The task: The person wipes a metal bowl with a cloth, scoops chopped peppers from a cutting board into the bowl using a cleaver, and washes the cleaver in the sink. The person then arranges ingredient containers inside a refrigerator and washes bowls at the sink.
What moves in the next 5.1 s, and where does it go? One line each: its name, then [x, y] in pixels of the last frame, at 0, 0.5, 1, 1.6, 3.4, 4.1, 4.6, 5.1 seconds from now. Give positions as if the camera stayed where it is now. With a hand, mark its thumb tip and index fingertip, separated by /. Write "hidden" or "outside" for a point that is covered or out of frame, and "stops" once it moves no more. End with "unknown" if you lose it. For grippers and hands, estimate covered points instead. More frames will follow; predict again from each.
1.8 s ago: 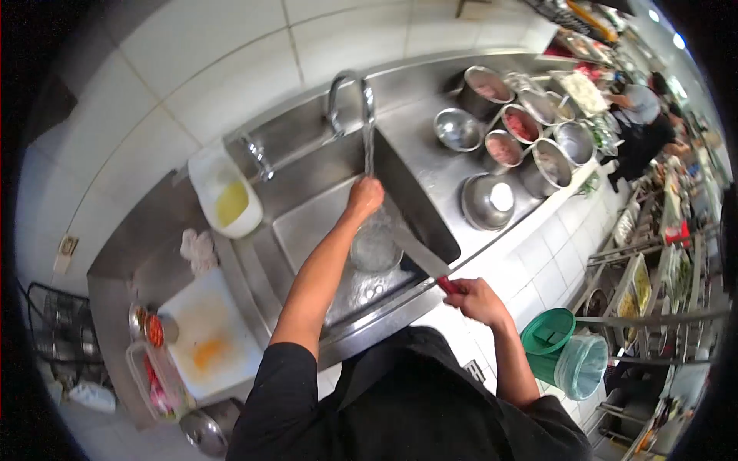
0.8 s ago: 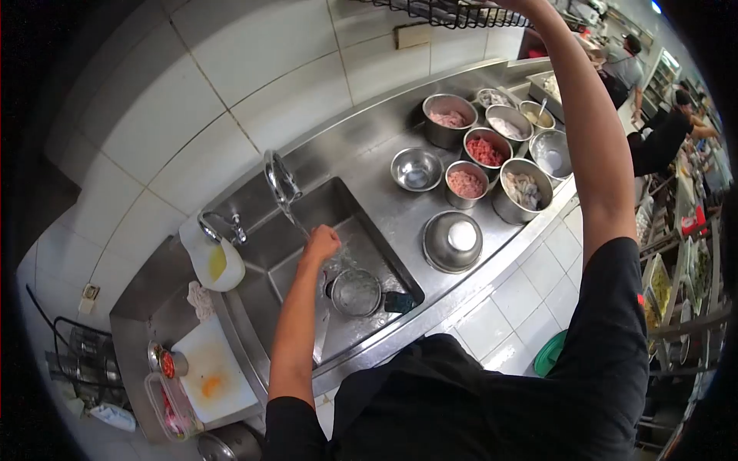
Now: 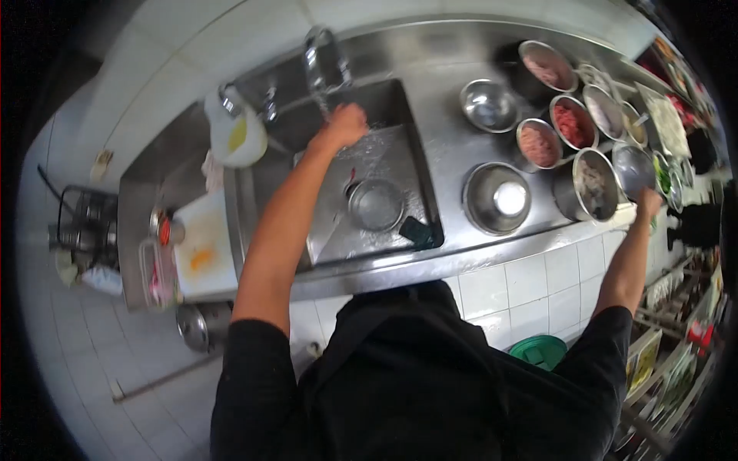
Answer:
round metal mesh strainer: [632, 169] [663, 169] [364, 149] [409, 188] [365, 202] [373, 206] stops
steel cup of chopped red peppers: [171, 232] [171, 232] [171, 232] [171, 232] [170, 258] [378, 210] [443, 84] [455, 208]
left hand: [364, 128]/[362, 125] [359, 139]/[356, 131] [318, 208]/[318, 205] [241, 256]/[246, 257] [167, 269]/[171, 270] [338, 214]/[341, 210] [262, 236]/[271, 234] [183, 265]/[189, 263]
right hand: [646, 190]/[646, 193] [684, 166]/[692, 167] [371, 132]/[377, 127] [412, 149]/[415, 146] [287, 225]/[288, 221] [415, 219]/[416, 226] [448, 90]/[451, 91] [435, 192]/[452, 172]

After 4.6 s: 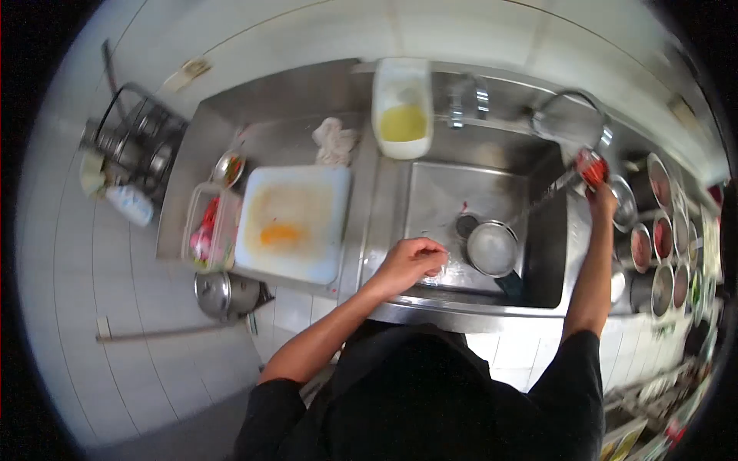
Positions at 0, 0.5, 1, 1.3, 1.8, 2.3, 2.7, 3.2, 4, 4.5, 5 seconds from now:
steel cup of chopped red peppers: [592, 168] [594, 286] [555, 300] hidden hidden hidden hidden hidden hidden hidden hidden
clear plastic tub of chili peppers: [211, 228] [211, 228] [211, 228] [211, 228] [211, 228] [211, 228] [211, 228] [211, 230] [239, 308] [340, 426] outside
left hand: [443, 256]/[444, 255] [273, 238]/[279, 238] [279, 258]/[282, 257] [291, 252]/[295, 252] [325, 259]/[326, 258] [308, 262]/[311, 265] [236, 268]/[242, 273] [207, 262]/[211, 261] [262, 362]/[255, 356] outside unknown
right hand: [596, 177]/[595, 178] [591, 270]/[601, 256] [593, 326]/[594, 331] unknown

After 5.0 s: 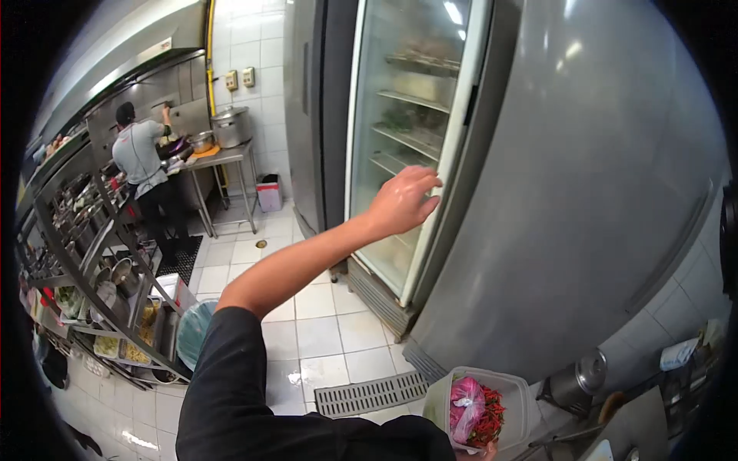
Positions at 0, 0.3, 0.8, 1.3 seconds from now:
clear plastic tub of chili peppers: [479, 411] [439, 369] [404, 315] [398, 305]
glass refrigerator door: [409, 144] [409, 144] [408, 134] [401, 132]
left hand: [436, 199]/[438, 185] [439, 144]/[456, 132] [465, 115]/[473, 107] [467, 109]/[465, 105]
right hand: [499, 438]/[489, 430] [455, 397]/[449, 390] [421, 350]/[417, 342] [410, 337]/[413, 332]

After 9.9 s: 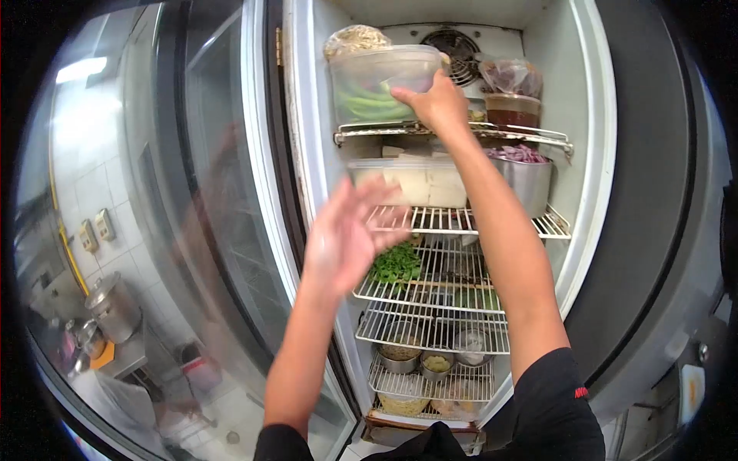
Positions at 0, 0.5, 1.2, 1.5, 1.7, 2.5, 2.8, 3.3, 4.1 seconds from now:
glass refrigerator door: [161, 242] [161, 242] [149, 290] [170, 299] [246, 378] [646, 449] [671, 409] hidden hidden
left hand: [345, 184]/[383, 183] [301, 395]/[306, 379] unknown
right hand: [395, 94]/[437, 80] [403, 111]/[433, 91] [489, 438]/[490, 425] outside/[539, 459] outside outside unknown

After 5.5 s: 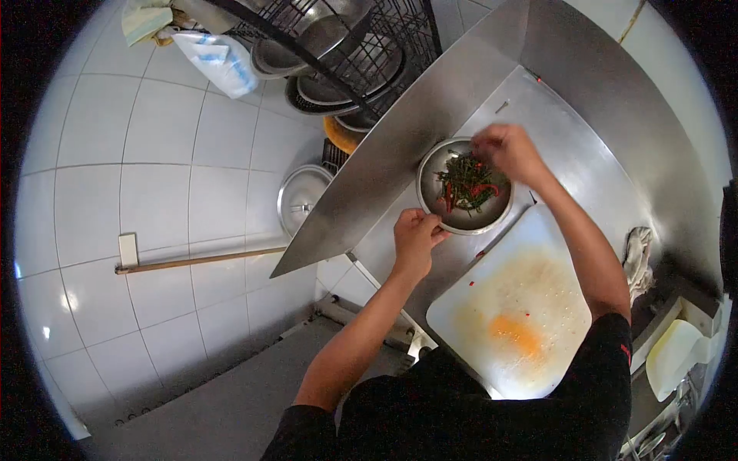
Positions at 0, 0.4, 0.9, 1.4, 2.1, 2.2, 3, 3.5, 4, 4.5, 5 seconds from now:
small metal bowl of chili stems: [465, 186] [462, 190] [454, 203] [418, 272] [379, 396] [385, 407] [421, 357] [444, 386] [416, 431] outside outside
left hand: [435, 216]/[431, 217] [430, 221]/[425, 223] [424, 231]/[420, 231] [385, 297]/[378, 295] [328, 343]/[325, 333] [334, 343]/[337, 334] [380, 329]/[380, 321] [355, 256]/[356, 250] [366, 269]/[368, 259] [387, 307]/[386, 294] [395, 394]/[395, 375]
right hand: [492, 148]/[481, 138] [506, 117]/[498, 109] [525, 86]/[526, 77] [510, 137]/[513, 129] [425, 430]/[452, 403] [428, 433]/[433, 411] [449, 377]/[452, 366] [431, 406]/[436, 400] [396, 436]/[404, 429] outside outside

